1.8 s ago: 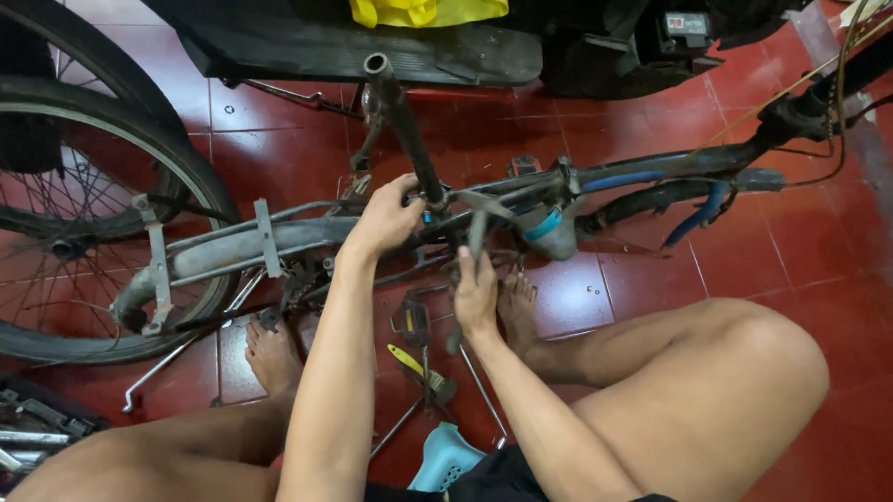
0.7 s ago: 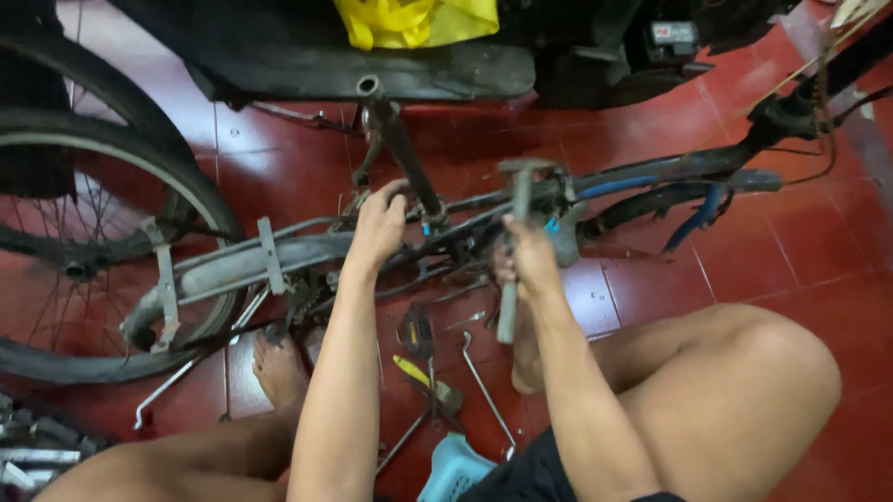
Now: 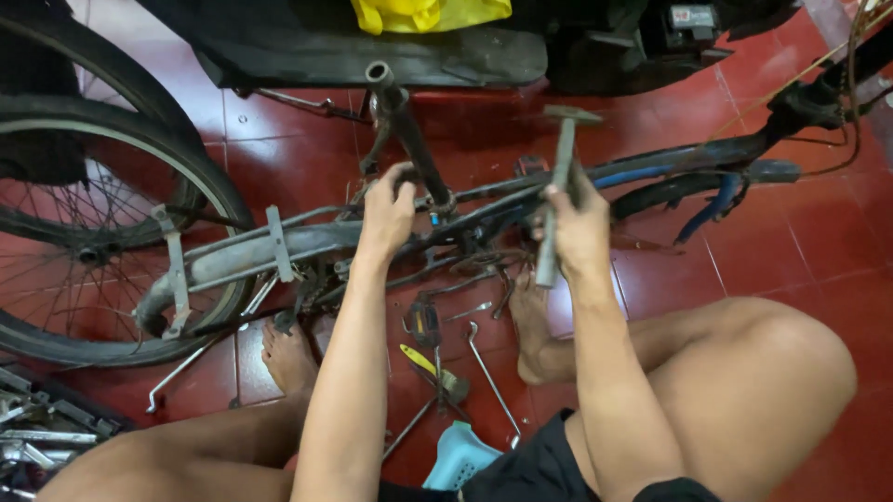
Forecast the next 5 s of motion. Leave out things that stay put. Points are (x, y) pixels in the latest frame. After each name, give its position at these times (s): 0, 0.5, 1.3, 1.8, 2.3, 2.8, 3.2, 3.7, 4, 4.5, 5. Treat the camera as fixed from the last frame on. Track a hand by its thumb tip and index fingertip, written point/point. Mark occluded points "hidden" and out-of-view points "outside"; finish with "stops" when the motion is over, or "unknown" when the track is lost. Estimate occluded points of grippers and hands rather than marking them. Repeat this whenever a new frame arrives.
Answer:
hammer with metal handle: (560, 179) (524, 212) (530, 234) (506, 242) (543, 263) (463, 246) (495, 249) (480, 238) (474, 234) (528, 237) (495, 247)
left hand: (407, 192)/(418, 172) (405, 196)/(416, 182) (408, 197)/(422, 185) (409, 197)/(421, 187) (443, 223)/(430, 206) (440, 197)/(433, 194) (435, 193)/(431, 199) (428, 189)/(425, 199) (429, 191)/(426, 203) (432, 193)/(430, 202) (423, 198)/(428, 205)
right hand: (544, 198)/(548, 183) (526, 224)/(527, 205) (510, 256)/(520, 229) (507, 262)/(520, 235) (522, 245)/(517, 246) (462, 263)/(458, 249) (470, 257)/(468, 245) (472, 242)/(461, 247) (470, 240)/(463, 248) (505, 245)/(490, 238) (479, 257)/(464, 256)

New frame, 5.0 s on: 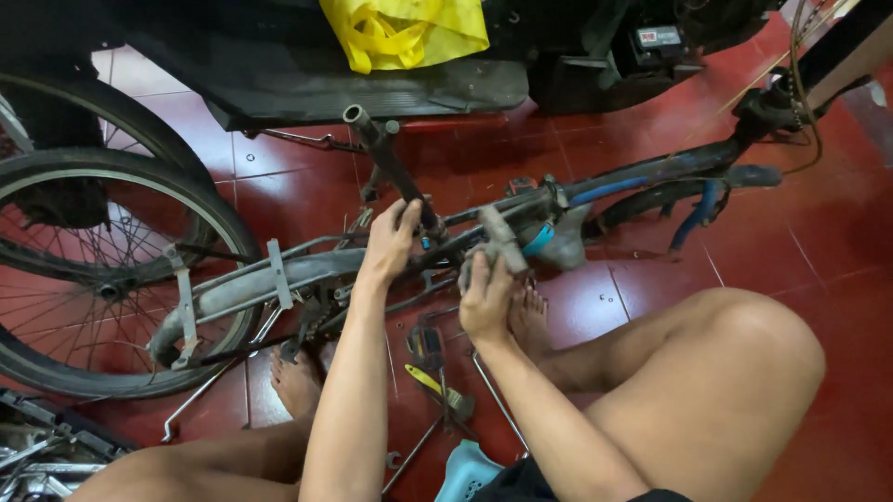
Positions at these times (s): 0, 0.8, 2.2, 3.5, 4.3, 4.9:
hammer with metal handle: (493, 251) (539, 254) (514, 260) (516, 276) (486, 248) (475, 263)
left hand: (420, 207)/(426, 215) (415, 217)/(421, 223) (423, 195)/(430, 202) (417, 205)/(419, 191) (419, 218)/(425, 227) (359, 157)/(407, 156)
right hand: (478, 261)/(464, 261) (513, 256)/(501, 243) (508, 243)/(495, 254) (491, 277)/(480, 265) (477, 257)/(480, 260) (459, 261)/(463, 256)

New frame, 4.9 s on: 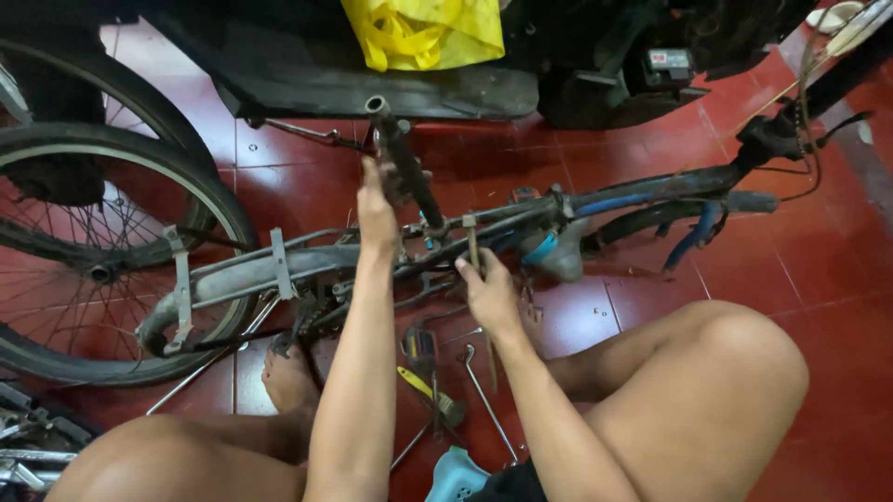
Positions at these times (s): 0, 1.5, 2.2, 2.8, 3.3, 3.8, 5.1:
hammer with metal handle: (476, 265) (414, 50) (421, 59) (472, 137) (480, 148) (450, 192) (464, 339)
yellow-handled brush: (428, 392) (428, 392) (428, 392) (428, 392) (428, 392) (428, 392) (448, 414)
left hand: (368, 156)/(413, 158) (382, 127)/(387, 134) (386, 130)/(390, 138) (388, 161)/(388, 177) (324, 91)/(325, 77) (313, 208)/(301, 198) (417, 406)/(415, 391)
right hand: (460, 263)/(464, 258) (388, 59)/(400, 40) (404, 65)/(415, 43) (470, 139)/(453, 126) (484, 179)/(466, 181) (445, 239)/(438, 220) (483, 363)/(480, 357)

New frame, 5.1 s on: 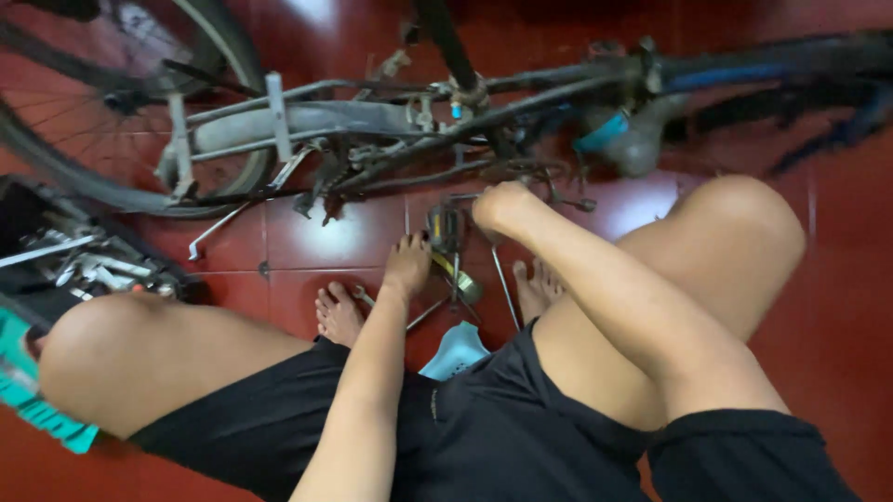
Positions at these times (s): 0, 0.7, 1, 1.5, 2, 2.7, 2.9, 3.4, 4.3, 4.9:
yellow-handled brush: (452, 272) (377, 201) (467, 32) (365, 47) (356, 45) (386, 45) (388, 49) (346, 62) (337, 33) (322, 10)
left hand: (424, 260)/(424, 246) (373, 197)/(367, 181) (358, 108)/(335, 73) (351, 126)/(337, 81) (345, 128)/(303, 58) (343, 123)/(310, 61) (344, 124)/(308, 61) (343, 122)/(310, 57) (358, 104)/(322, 9) (349, 72)/(326, 22)
right hand: (497, 227)/(495, 221) (386, 237)/(407, 224) (421, 45)/(429, 33) (357, 67)/(360, 54) (348, 70)/(345, 59) (391, 78)/(383, 66) (390, 79)/(383, 65) (349, 92)/(339, 80) (330, 48)/(327, 32) (333, 6)/(335, 2)

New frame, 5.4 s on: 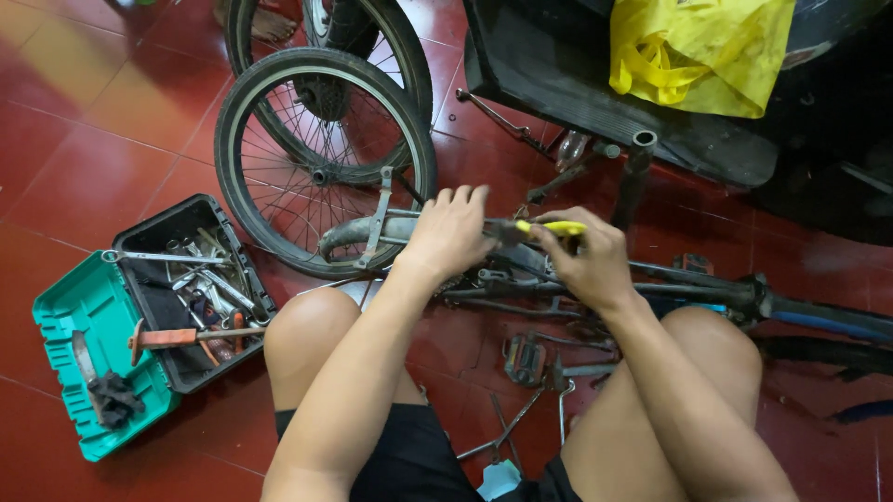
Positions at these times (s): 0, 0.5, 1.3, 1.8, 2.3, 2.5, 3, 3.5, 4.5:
yellow-handled brush: (537, 229) (518, 236) (517, 231) (503, 237) (518, 235) (514, 228) (515, 235) (500, 236) (510, 224)
left hand: (491, 243)/(481, 193) (484, 259)/(468, 228) (481, 258)/(466, 226) stops
right hand: (536, 231)/(540, 220) (520, 243)/(516, 229) (515, 241)/(515, 224) (506, 248)/(503, 232) (513, 242)/(510, 226) (510, 241)/(508, 225) (515, 242)/(510, 225) (502, 245)/(497, 230) (513, 236)/(511, 216)

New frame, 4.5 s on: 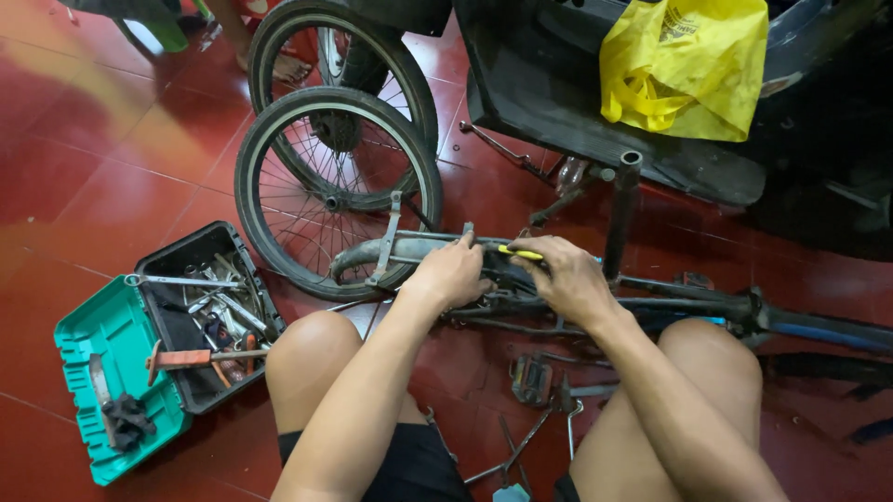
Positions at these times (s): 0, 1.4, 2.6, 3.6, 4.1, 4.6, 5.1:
yellow-handled brush: (515, 252) (527, 252) (517, 254) (529, 245) (527, 271) (556, 265) (594, 281)
left hand: (483, 285)/(474, 252) (485, 283)/(472, 253) (489, 286)/(475, 254) (495, 294)/(486, 252) (491, 295)/(491, 256) (496, 299)/(503, 265) (490, 302)/(487, 268)
right hand: (518, 264)/(515, 245) (522, 259)/(520, 244) (520, 261)/(515, 247) (521, 255)/(520, 242) (525, 276)/(526, 263) (552, 267)/(548, 257) (572, 271)/(599, 275)

